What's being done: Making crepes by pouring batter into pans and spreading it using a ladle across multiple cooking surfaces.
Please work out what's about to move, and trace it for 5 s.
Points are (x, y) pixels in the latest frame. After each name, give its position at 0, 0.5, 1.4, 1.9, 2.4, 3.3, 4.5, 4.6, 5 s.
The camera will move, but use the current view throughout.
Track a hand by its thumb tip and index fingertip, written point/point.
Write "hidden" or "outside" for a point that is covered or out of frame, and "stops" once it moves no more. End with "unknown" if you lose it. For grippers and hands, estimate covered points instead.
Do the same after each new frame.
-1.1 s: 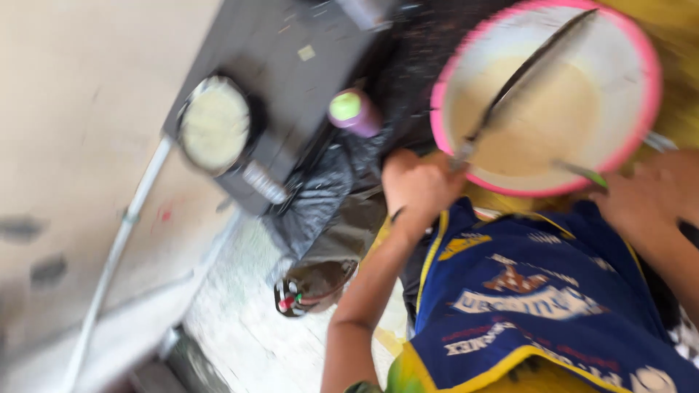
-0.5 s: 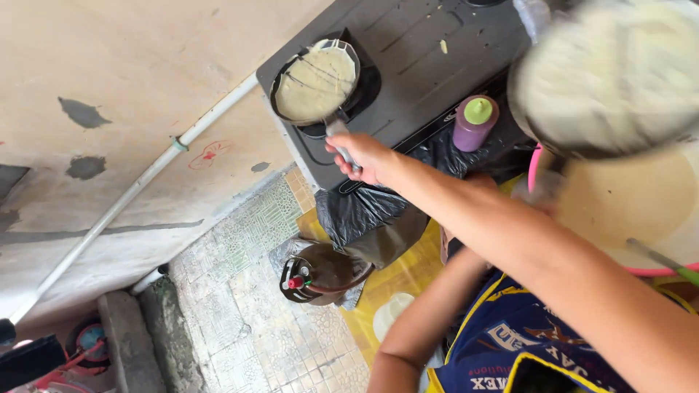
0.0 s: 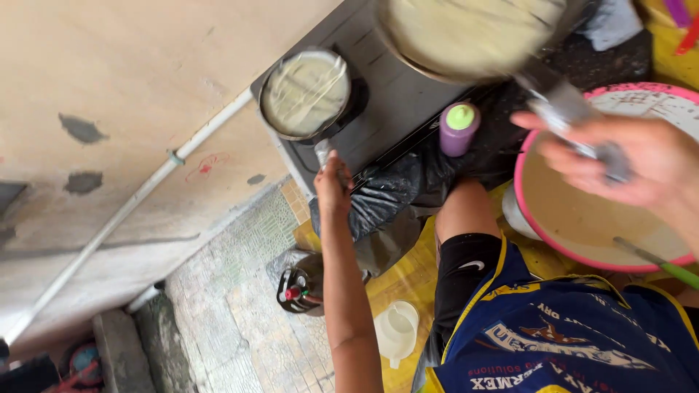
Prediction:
black frying pan with wrapped handle: (306, 95) (425, 103) stops
black frying pan with wrapped handle: (475, 27) outside (643, 29) (347, 173) (586, 187) (666, 188) (610, 175) (606, 173) (612, 163)
purple squeeze bottle with green cap: (459, 128) (459, 128) (459, 128) (482, 149) outside outside (560, 139) stops
ladle with green handle: (653, 259) (653, 259) (653, 259) (653, 259) (653, 259) (653, 259) (695, 255) outside outside
cooked crepe with chocolate stripes: (475, 26) outside outside outside hidden hidden hidden hidden hidden
left hand: (332, 155)/(340, 163) (287, 203)/(322, 187) (688, 264)/(661, 210) (421, 278)/(418, 285) (552, 282)/(531, 285) (592, 270)/(573, 272) (563, 255)/(544, 258) (561, 249)/(540, 258) (552, 221)/(529, 217)
right hand: (578, 141)/(525, 125) outside outside/(698, 192) (467, 187)/(502, 132) outside outside outside outside outside

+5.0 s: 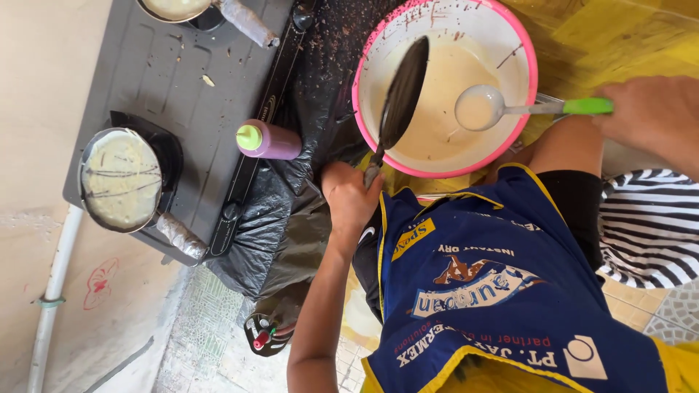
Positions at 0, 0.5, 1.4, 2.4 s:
black frying pan with wrapped handle: (404, 93) (424, 85) (414, 42) (483, 89)
ladle with green handle: (535, 108) (499, 91) (490, 92) (550, 59)
left hand: (380, 177)/(364, 181) (386, 150)/(389, 169) (416, 154)/(423, 165) (445, 194)/(446, 202)
right hand: (600, 120)/(610, 105) (579, 109)/(580, 81) (584, 124)/(583, 85) (616, 102)/(627, 69)

